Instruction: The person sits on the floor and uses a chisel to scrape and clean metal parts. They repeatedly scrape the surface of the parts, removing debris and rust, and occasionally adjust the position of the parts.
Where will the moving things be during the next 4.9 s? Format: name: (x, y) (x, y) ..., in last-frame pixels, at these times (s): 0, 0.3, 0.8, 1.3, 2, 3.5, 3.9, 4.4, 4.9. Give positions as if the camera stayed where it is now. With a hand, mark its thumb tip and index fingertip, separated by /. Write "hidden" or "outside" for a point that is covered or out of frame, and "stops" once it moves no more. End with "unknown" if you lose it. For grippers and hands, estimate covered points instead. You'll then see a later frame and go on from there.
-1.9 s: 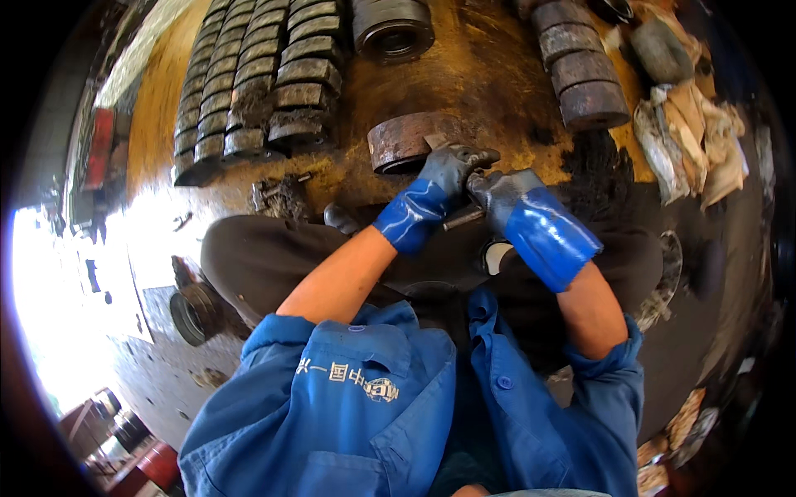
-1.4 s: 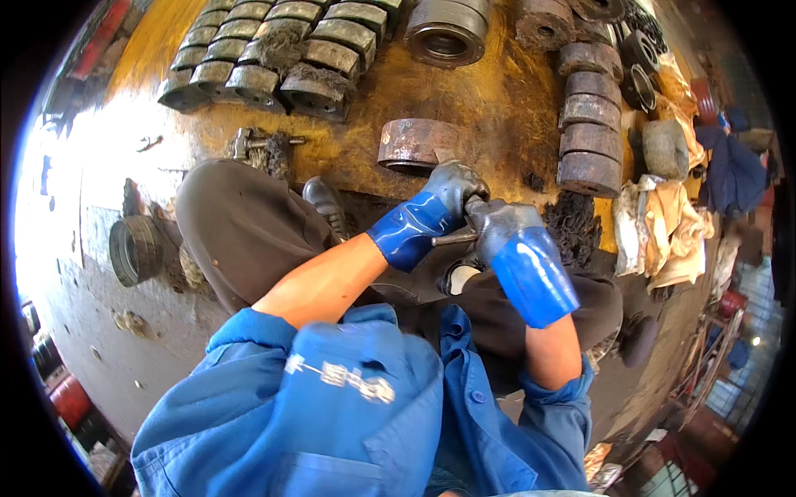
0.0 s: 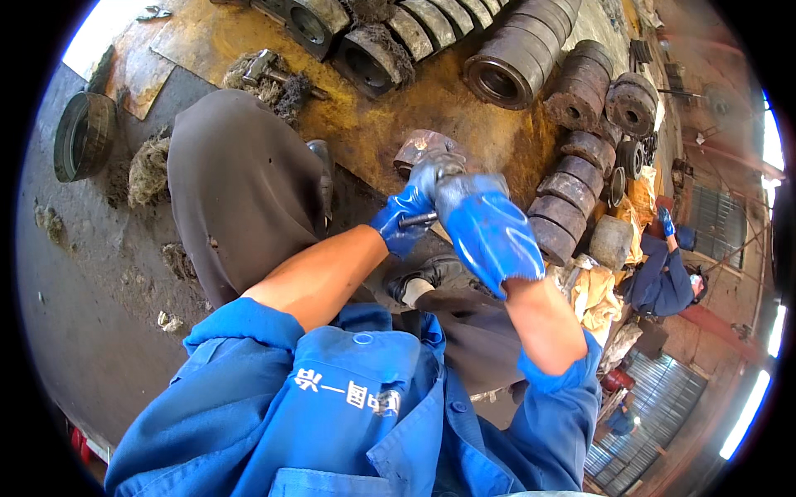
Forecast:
flat metal scraper chisel with crossbar handle: (445, 189) (443, 189) (438, 186) (456, 208) (446, 217) (548, 245) (517, 200) (426, 207) (444, 233)
rusty half-round metal block: (427, 152) (427, 152) (427, 152) (427, 152) (427, 152) (431, 156) (369, 110) (361, 107) (395, 130)
left hand: (463, 189)/(468, 183) (459, 177)/(466, 174) (454, 191)/(457, 184) (458, 200)/(458, 198) (444, 199)/(443, 194) (454, 197)/(480, 159) (362, 121)/(394, 78) (348, 114)/(374, 68) (402, 140)/(429, 115)
right hand: (469, 218)/(463, 208) (460, 207)/(453, 196) (455, 205)/(449, 194) (466, 218)/(461, 211) (442, 243)/(454, 220) (548, 241)/(543, 234) (513, 207)/(511, 198) (418, 229)/(417, 218) (431, 251)/(430, 239)

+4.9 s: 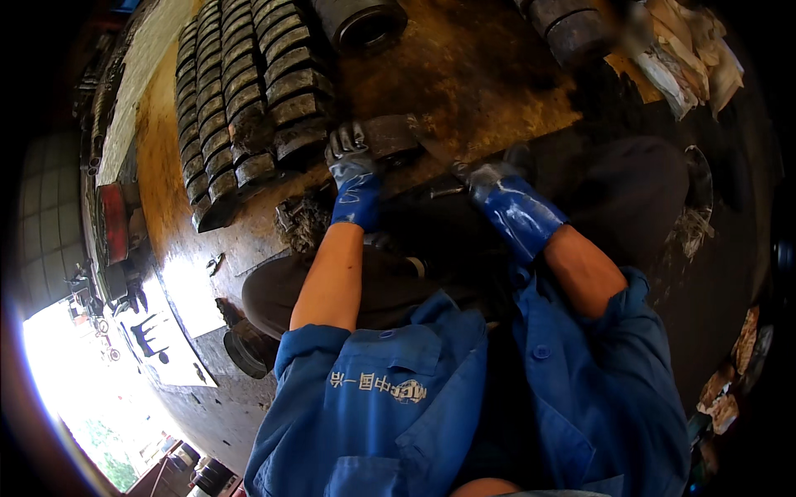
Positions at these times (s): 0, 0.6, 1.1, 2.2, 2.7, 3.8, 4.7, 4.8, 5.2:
flat metal scraper chisel with crossbar handle: (455, 165) (453, 158) (446, 146) (446, 164) (447, 144) (432, 173) (432, 173) (415, 175) (413, 154)
left hand: (373, 151)/(357, 122) (389, 155)/(363, 122) (392, 156)/(362, 122) (385, 154)/(360, 119) (388, 156)/(362, 121) (379, 161)/(346, 129) (381, 163)/(351, 127) (379, 165)/(348, 131) (389, 159)/(357, 125)
right hand: (462, 189)/(454, 181) (456, 162)/(446, 159) (461, 156)/(449, 153) (454, 172)/(445, 170) (458, 158)/(449, 158) (442, 179)/(437, 174) (432, 168)/(431, 175) (429, 171)/(428, 179) (444, 171)/(440, 177)

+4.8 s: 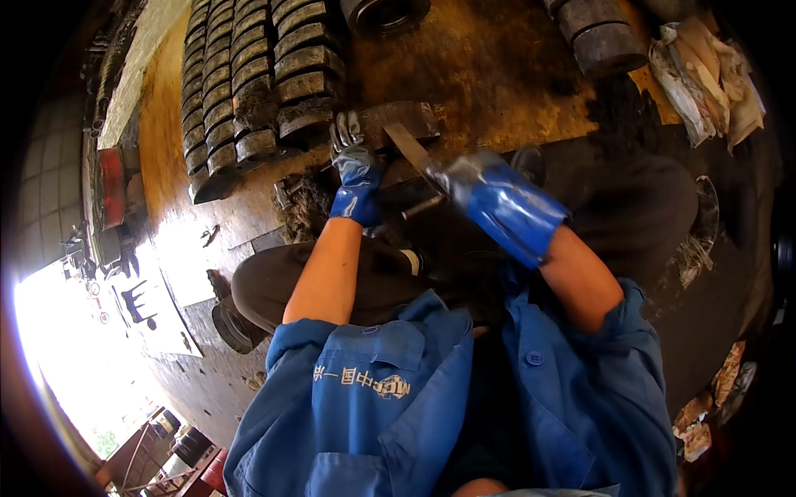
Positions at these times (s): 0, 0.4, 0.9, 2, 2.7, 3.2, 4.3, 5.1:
flat metal scraper chisel with crossbar handle: (428, 168) (430, 148) (435, 163) (462, 162) (468, 155) (475, 159) (471, 151) (457, 146)
left hand: (392, 148)/(365, 110) (403, 143)/(375, 105) (392, 148)/(369, 110) (392, 147)/(360, 109) (392, 146)/(359, 108) (390, 145)/(362, 105) (405, 144)/(388, 99) (382, 154)/(360, 110)
right hand: (443, 167)/(441, 174) (459, 171)/(454, 176) (451, 168)/(445, 164) (469, 165)/(460, 160) (481, 168)/(468, 165) (485, 178)/(478, 171) (481, 163)/(469, 161) (457, 155)/(459, 151)

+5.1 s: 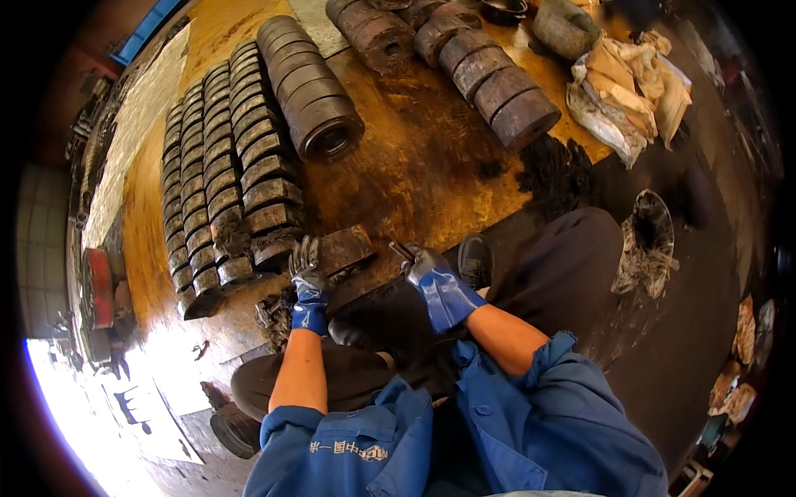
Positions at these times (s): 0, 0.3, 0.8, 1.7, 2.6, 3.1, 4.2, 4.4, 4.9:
flat metal scraper chisel with crossbar handle: (400, 255) (406, 246) (427, 259) (436, 256) (418, 251) (386, 267) (386, 266) (415, 266) (381, 264)
rusty half-round metal block: (341, 253) (336, 254) (341, 251) (343, 251) (340, 251) (324, 262) (323, 259) (338, 249) (336, 252)
left hand: (340, 273)/(314, 237) (337, 274)/(312, 239) (345, 269)/(319, 236) (348, 269)/(321, 235) (343, 271)/(313, 238) (320, 289)/(287, 259) (300, 261)/(284, 254) (318, 250)/(302, 242) (315, 249)/(301, 242)
right hand: (402, 262)/(404, 258) (413, 257)/(415, 256) (432, 267)/(434, 269) (436, 261)/(437, 258) (417, 265)/(422, 264) (387, 278)/(383, 277) (392, 267)/(385, 266) (424, 269)/(421, 267) (388, 282)/(407, 279)

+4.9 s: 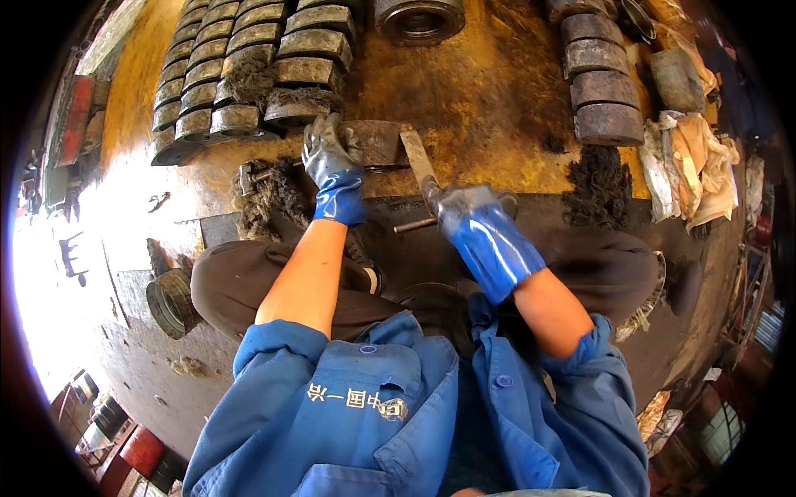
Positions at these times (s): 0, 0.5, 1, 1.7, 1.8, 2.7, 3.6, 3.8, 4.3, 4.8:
flat metal scraper chisel with crossbar handle: (428, 184) (429, 197) (420, 155) (406, 202) (411, 195) (407, 173) (404, 203) (417, 196) (407, 181) (416, 169)
rusty half-round metal block: (372, 144) (372, 146) (370, 145) (330, 148) (328, 145) (327, 145) (334, 143) stops
left hand: (349, 131)/(336, 116) (348, 131)/(336, 116) (343, 130)/(331, 114) (288, 132)/(285, 132) (283, 133)/(285, 134) (284, 134)/(288, 135) (289, 135)/(279, 138) stops
right hand: (431, 209)/(444, 212) (433, 203)/(448, 219) (431, 173)/(431, 162) (422, 203)/(403, 199) (418, 205)/(402, 196) (427, 174)/(406, 170) (424, 225)/(410, 203) (417, 218)/(406, 189) (408, 192)/(404, 176) (427, 172)/(415, 164)

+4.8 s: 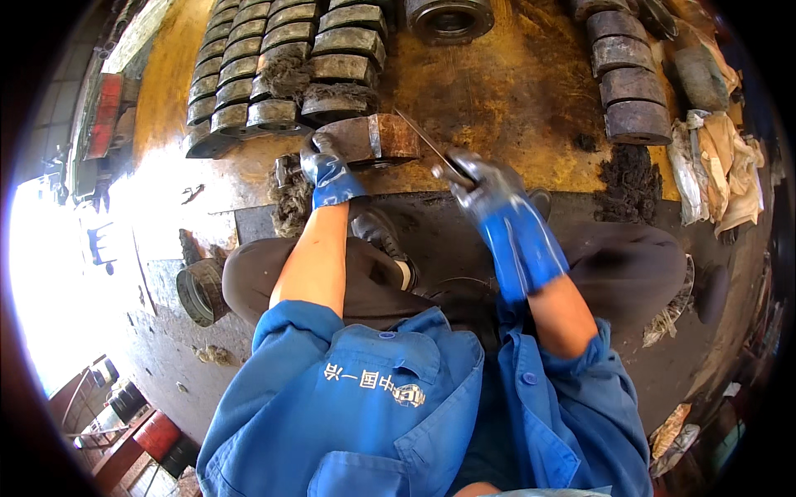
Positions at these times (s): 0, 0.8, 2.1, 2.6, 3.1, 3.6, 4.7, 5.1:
flat metal scraper chisel with crossbar handle: (448, 163) (430, 159) (458, 168) (429, 170) (449, 181) (439, 159) (480, 189) (486, 192)
rusty half-round metal block: (367, 139) (360, 141) (351, 145) (350, 141) (356, 143) (360, 139) (370, 141) (397, 135)
left hand: (322, 134)/(316, 135) (311, 139)/(314, 139) (329, 160)/(305, 147) (312, 136)/(312, 138) (301, 144)/(313, 137) (313, 135)/(317, 131) (323, 133)/(317, 137) (372, 122)/(351, 116)
right hand: (459, 166)/(447, 159) (444, 171)/(432, 173) (472, 171)/(452, 164) (447, 178)/(433, 178) (454, 184)/(444, 185) (456, 172)/(442, 170) (471, 192)/(474, 197) (477, 192)/(480, 202)

